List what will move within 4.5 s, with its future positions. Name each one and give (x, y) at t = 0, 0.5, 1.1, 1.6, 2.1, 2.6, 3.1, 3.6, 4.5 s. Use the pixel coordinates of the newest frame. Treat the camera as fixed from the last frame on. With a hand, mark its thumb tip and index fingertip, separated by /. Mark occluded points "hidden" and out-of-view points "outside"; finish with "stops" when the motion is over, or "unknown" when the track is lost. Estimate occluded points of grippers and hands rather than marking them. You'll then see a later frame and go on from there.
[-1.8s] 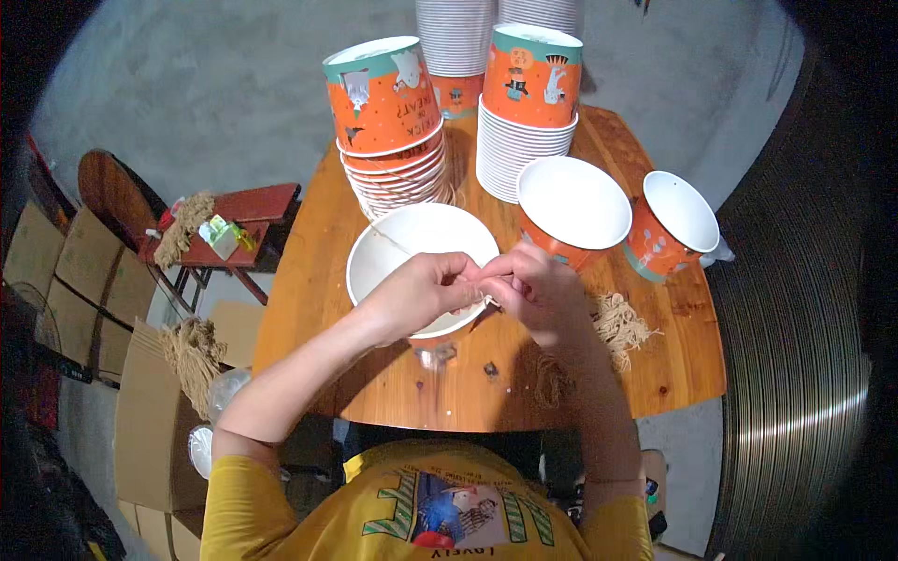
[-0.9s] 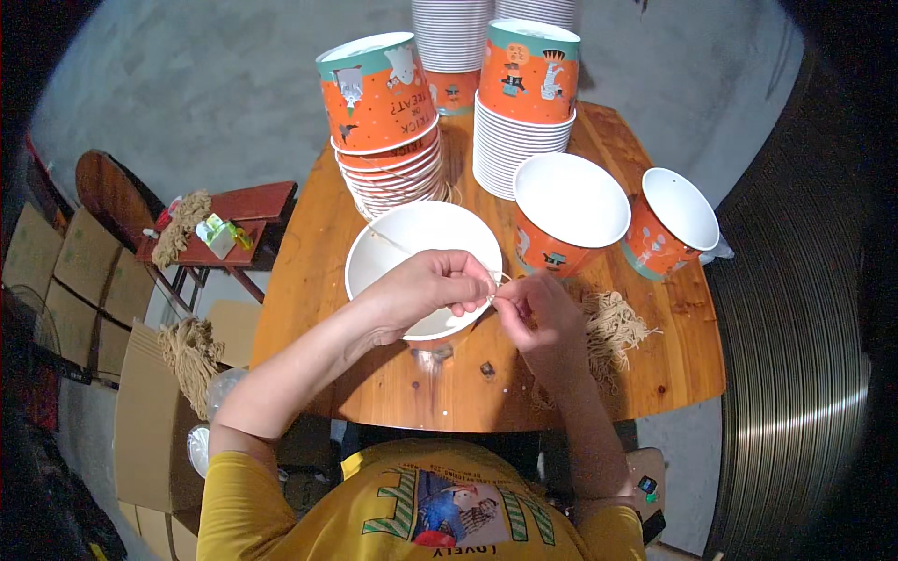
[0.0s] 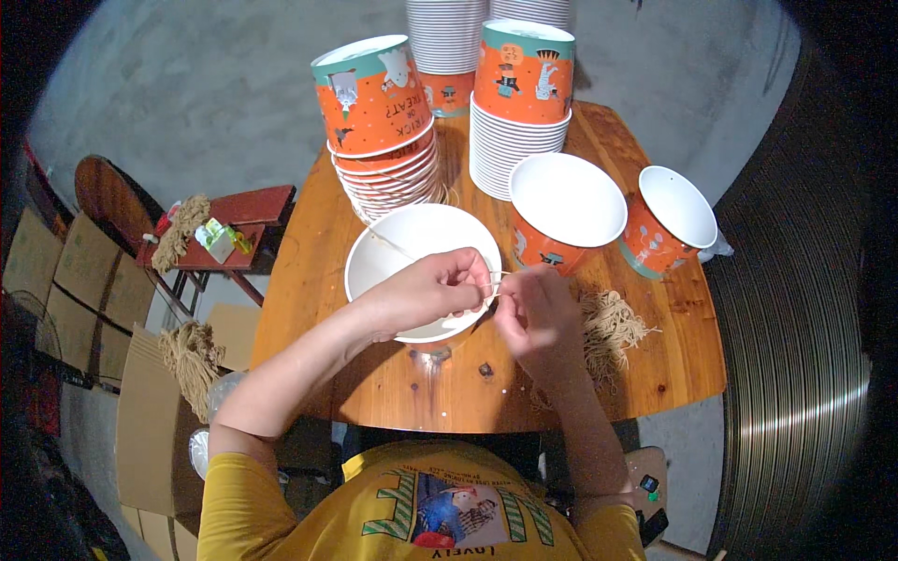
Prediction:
left hand: (484, 302)/(486, 295) (495, 291)/(496, 286) (486, 290)/(486, 279) (487, 294)/(483, 277) (480, 299)/(486, 281) (477, 297)/(470, 291) (484, 299)/(479, 282) (494, 297)/(488, 265) (488, 298)/(484, 267)
right hand: (512, 296)/(514, 287) (495, 314)/(507, 307) (507, 304)/(511, 298) (498, 299)/(505, 296) (498, 296)/(508, 298) (497, 296)/(508, 297) (497, 302)/(507, 299) (512, 297)/(519, 293) (511, 297)/(514, 292)

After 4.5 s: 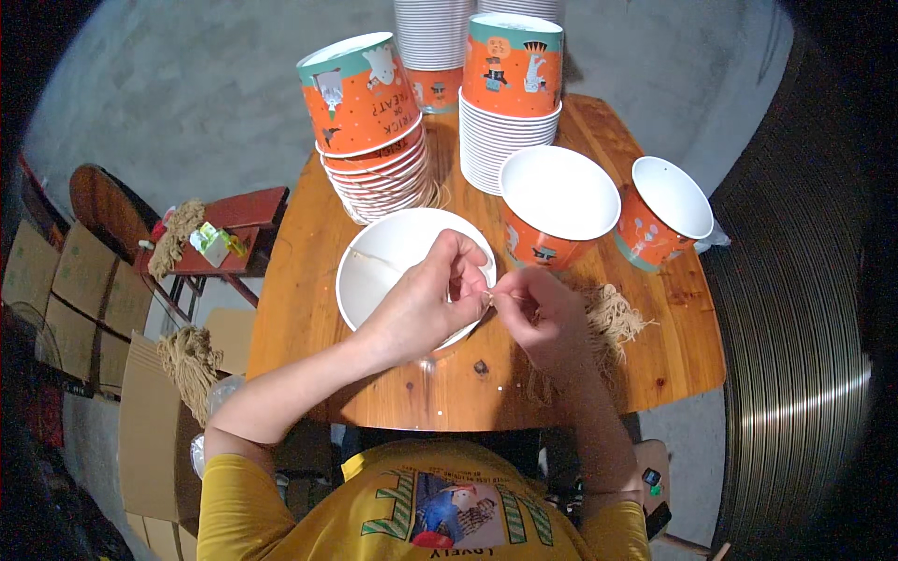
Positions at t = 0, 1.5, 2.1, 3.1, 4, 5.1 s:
orange Halloween paper bucket: (415, 282) (417, 281) (432, 281) (408, 267) (347, 76) (365, 98)
strand of jute twine: (488, 292) (486, 297) (479, 300) (464, 273) (384, 134) hidden
left hand: (481, 296)/(476, 265) (467, 296)/(458, 293) (408, 358)/(404, 345) (414, 335)/(412, 335) outside outside
right hand: (505, 294)/(507, 289) (507, 307)/(510, 304) (508, 300)/(506, 290) (491, 282)/(485, 267) (418, 93)/(424, 115) (680, 322)/(674, 317)

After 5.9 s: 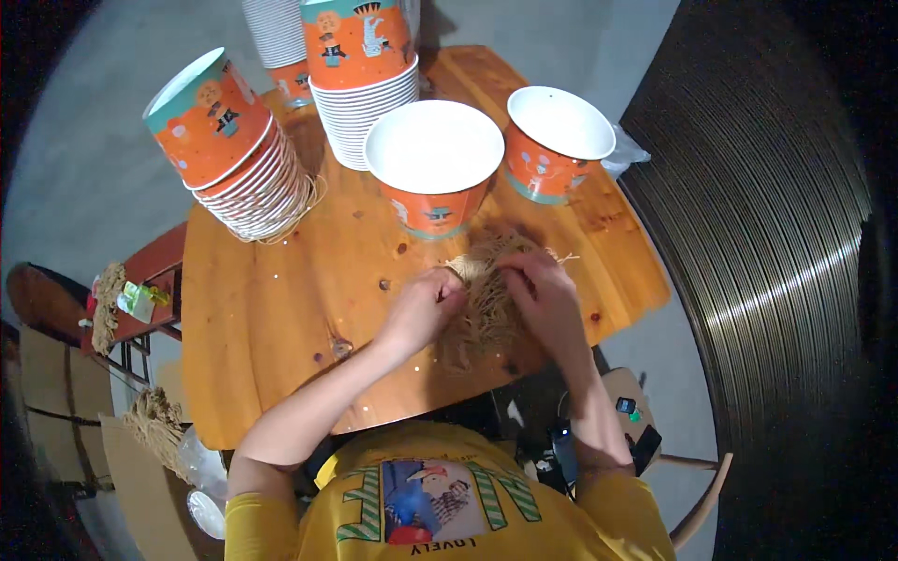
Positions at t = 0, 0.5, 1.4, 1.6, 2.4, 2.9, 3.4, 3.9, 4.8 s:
orange Halloween paper bucket: (434, 168) (434, 168) (434, 168) (434, 168) (434, 168) (434, 168) (434, 168) (434, 168) (402, 210)
bundle of jute twine: (487, 292) (486, 290) (506, 263) (516, 260) (519, 268) stops
strand of jute twine: hidden hidden (302, 229) (252, 254) (441, 288) (443, 287) (447, 300) (470, 309) (478, 316)
left hand: (458, 295)/(450, 300) (459, 295)/(459, 293) (141, 129)/(151, 126) (104, 145)/(111, 143) (438, 308)/(427, 302) (444, 316)/(434, 302) (439, 282)/(430, 291) (470, 289)/(460, 287) (343, 219)/(345, 215)
right hand: (514, 273)/(509, 262) (494, 274)/(493, 267) (448, 304)/(452, 286) (459, 292)/(459, 269) (450, 267)/(419, 265) (457, 263)/(446, 282) (456, 285)/(452, 289) (476, 287)/(468, 303) (471, 274)/(475, 280)

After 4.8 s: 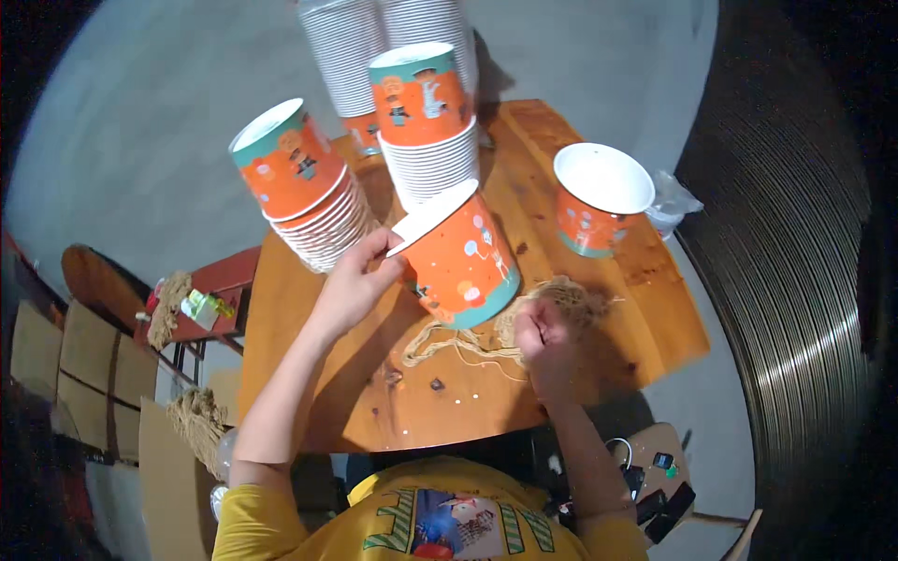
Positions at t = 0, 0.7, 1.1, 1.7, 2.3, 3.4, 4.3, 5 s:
orange Halloween paper bucket: (455, 258) (419, 272) (403, 262) (390, 281) (386, 296) (402, 294) (410, 296) (416, 302)
strand of jute twine: (516, 356) (452, 318) (420, 331) (436, 301) (398, 314) (439, 317) (449, 302) (479, 307)
left hand: (403, 262)/(405, 258) (393, 268)/(398, 240) (384, 280)/(393, 246) (406, 307)/(413, 283) (392, 326)/(397, 313) (427, 332)/(438, 318) (439, 284)/(434, 289) (471, 315)/(475, 308)
right hand: (513, 318)/(515, 324) (451, 311)/(451, 309) (438, 325)/(434, 325) (447, 307)/(450, 300) (427, 337)/(424, 332) (456, 323)/(458, 321) (465, 304)/(473, 292) (486, 301)/(483, 294)

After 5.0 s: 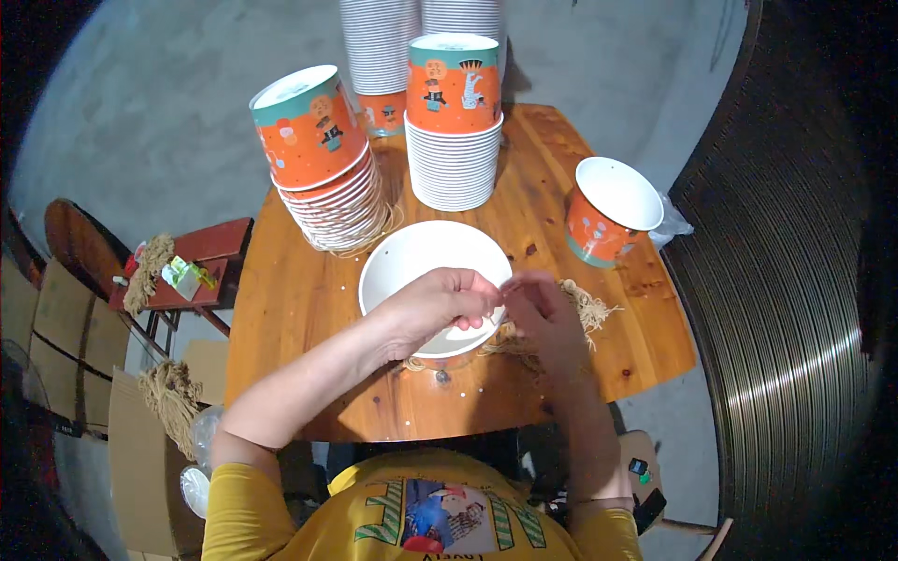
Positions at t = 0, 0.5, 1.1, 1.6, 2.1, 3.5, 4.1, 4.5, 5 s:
orange Halloween paper bucket: (436, 292) (449, 290) (462, 292) stops
strand of jute twine: (500, 303) (507, 311) (538, 305) (535, 309) (504, 322) (518, 308) (523, 305) (526, 309) (527, 312)
left hand: (493, 310)/(496, 303) (501, 310)/(508, 305) (512, 321)/(530, 314) (521, 312)/(528, 313) (525, 308)/(526, 303) (513, 314)/(505, 311) (517, 310)/(516, 291) (520, 308)/(517, 280) (521, 310)/(518, 280)
right hand: (508, 297)/(504, 290) (510, 295)/(507, 288) (558, 310)/(559, 295) (549, 313)/(556, 303) (518, 325)/(526, 323) (523, 312)/(532, 313) (529, 311)/(535, 313) (534, 318)/(542, 311) (539, 321)/(543, 312)

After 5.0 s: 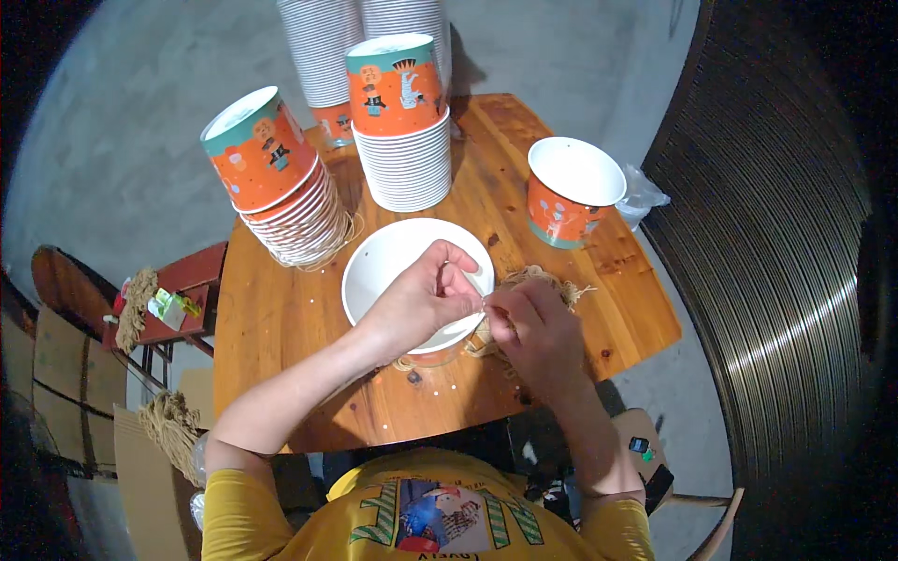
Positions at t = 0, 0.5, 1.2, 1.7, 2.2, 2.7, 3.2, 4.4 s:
left hand: (478, 303)/(472, 273) (477, 304)/(474, 281) (476, 303)/(473, 284) (477, 316)/(481, 290) (457, 304)/(456, 303) (466, 313)/(461, 307) (456, 305)/(451, 301) (464, 311)/(458, 308)
right hand: (499, 312)/(500, 302) (495, 302)/(496, 302) (502, 295)/(505, 291) (500, 297)/(502, 297) (499, 302)/(501, 303) (479, 315)/(482, 304) (496, 318)/(501, 309) (481, 321)/(492, 307)

